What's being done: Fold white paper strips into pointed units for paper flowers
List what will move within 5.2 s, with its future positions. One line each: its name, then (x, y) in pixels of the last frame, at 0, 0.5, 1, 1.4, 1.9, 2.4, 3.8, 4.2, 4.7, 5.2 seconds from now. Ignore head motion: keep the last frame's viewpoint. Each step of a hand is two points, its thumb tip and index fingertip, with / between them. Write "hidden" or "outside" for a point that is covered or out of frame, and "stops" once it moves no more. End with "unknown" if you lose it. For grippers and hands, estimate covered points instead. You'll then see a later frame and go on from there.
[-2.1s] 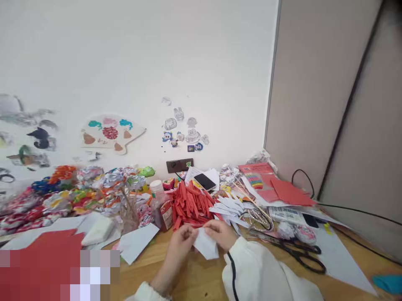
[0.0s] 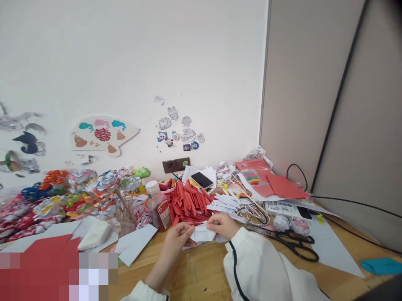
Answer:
white paper strip: (202, 233) (203, 232) (202, 234) (202, 234) (202, 236) (203, 237) (208, 241) (200, 238) (196, 226) (198, 228)
left hand: (196, 226)/(193, 232) (197, 230)/(196, 232) (195, 230)/(196, 228) (199, 230)/(197, 234) (200, 232)/(198, 236) (200, 234)/(199, 239) (206, 242)/(211, 244) (202, 234)/(200, 236) (189, 220)/(187, 219) (192, 230)/(193, 225)
right hand: (204, 227)/(208, 228) (205, 227)/(207, 227) (205, 228)/(207, 229) (206, 229)/(206, 230) (205, 232)/(203, 234) (205, 233)/(202, 233) (207, 222)/(206, 222) (203, 223)/(201, 221) (201, 229)/(203, 227) (205, 225)/(204, 220)

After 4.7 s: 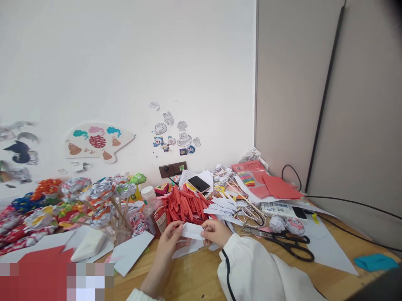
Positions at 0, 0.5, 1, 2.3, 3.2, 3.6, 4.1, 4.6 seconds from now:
white paper strip: (193, 232) (195, 234) (194, 235) (196, 243) (197, 237) (195, 237) (195, 235) (194, 233)
left hand: (186, 225)/(184, 224) (189, 236)/(190, 230) (187, 234)/(186, 234) (194, 238)/(195, 243) (195, 237)/(196, 235) (191, 238)/(191, 236) (192, 233)/(192, 240) (190, 231)/(189, 245)
right hand: (198, 234)/(201, 232) (202, 230)/(201, 225) (203, 228)/(203, 228) (198, 240)/(198, 241) (203, 237)/(196, 233) (201, 240)/(196, 237) (202, 237)/(197, 235) (200, 235)/(202, 238)

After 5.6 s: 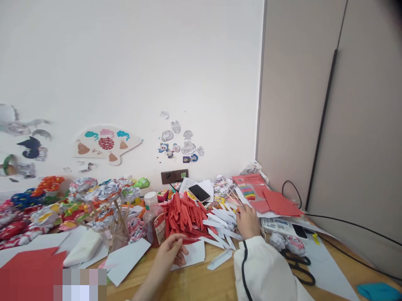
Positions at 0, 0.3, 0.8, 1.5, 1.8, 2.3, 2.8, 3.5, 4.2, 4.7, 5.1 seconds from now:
white paper strip: (192, 253) (192, 253) (191, 254) (189, 244) (190, 235) (193, 252) (194, 246) (194, 230) (183, 236) (189, 254) (190, 260)
left hand: (187, 236)/(186, 238) (189, 238)/(186, 241) (184, 252)/(187, 246) (185, 245)/(186, 250) (182, 237)/(182, 246) (191, 251)/(194, 246) (195, 257)/(194, 238) (189, 240)/(179, 230) (177, 233)/(188, 231) (188, 239)/(197, 245) (191, 242)/(201, 252)
right hand: (238, 213)/(237, 208) (248, 213)/(245, 213) (238, 211)/(234, 211) (206, 237)/(204, 237) (204, 237)/(201, 232) (201, 241)/(199, 233) (200, 245)/(197, 233) (207, 233)/(204, 236) (195, 249)/(190, 251) (202, 233)/(198, 228) (201, 244)/(200, 240)

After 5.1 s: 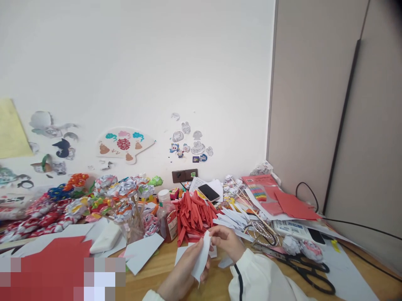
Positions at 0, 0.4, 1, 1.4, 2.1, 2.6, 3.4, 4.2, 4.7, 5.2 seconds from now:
white paper strip: (202, 256) (204, 255) (209, 244) (209, 245) (208, 242) (209, 233) (209, 233) (209, 251) (205, 256) (204, 256)
left hand: (203, 238)/(212, 249) (213, 248)/(214, 252) (212, 247)/(214, 256) (213, 246)/(211, 256) (211, 247)/(205, 253) (206, 241)/(203, 244) (205, 240)/(201, 244) (215, 250)/(219, 255) (210, 245)/(213, 251) (210, 244)/(208, 247)
right hand: (212, 241)/(211, 237) (210, 241)/(211, 240) (213, 234)/(213, 231) (212, 235)/(213, 230) (218, 229)/(218, 224) (218, 225)/(218, 221) (219, 226)/(219, 233) (214, 234)/(214, 248) (212, 234)/(213, 246) (212, 233)/(210, 243)

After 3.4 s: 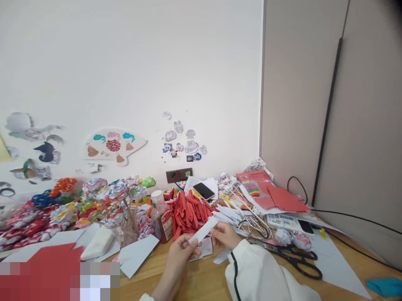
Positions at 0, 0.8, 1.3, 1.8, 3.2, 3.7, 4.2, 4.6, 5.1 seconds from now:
white paper strip: (203, 231) (204, 249) (200, 254) (199, 254) (198, 263) (200, 260) (199, 261) stops
left hand: (199, 238)/(196, 242) (209, 247)/(214, 252) (205, 242)/(208, 249) (205, 242)/(203, 244) (203, 241)/(202, 247) (203, 241)/(203, 242) (203, 243)/(203, 246) stops
right hand: (213, 223)/(214, 231) (208, 232)/(209, 245) (207, 232)/(208, 243) (206, 231)/(205, 241) (201, 240)/(203, 242) (206, 234)/(203, 239) (203, 242)/(204, 241) (203, 245)/(204, 242) (201, 240)/(205, 242)

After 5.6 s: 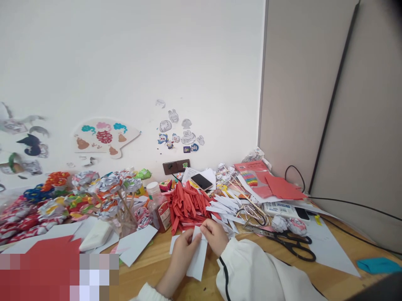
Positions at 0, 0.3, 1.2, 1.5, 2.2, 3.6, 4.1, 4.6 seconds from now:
white paper strip: (198, 253) (199, 253) (202, 252) (203, 254) (202, 256) (204, 239) (199, 239) (198, 243)
left hand: (201, 233)/(200, 240) (201, 232)/(200, 240) (200, 230)/(202, 237) (201, 233)/(201, 241) (203, 236)/(201, 244) (201, 248)/(202, 244) (201, 233)/(202, 230) (200, 231)/(200, 236)
right hand: (202, 227)/(203, 233) (202, 226)/(201, 231) (201, 230)/(198, 231) (201, 230)/(198, 230) (201, 230)/(202, 234) (206, 223)/(205, 221) (203, 222)/(201, 227) (203, 222)/(199, 230)

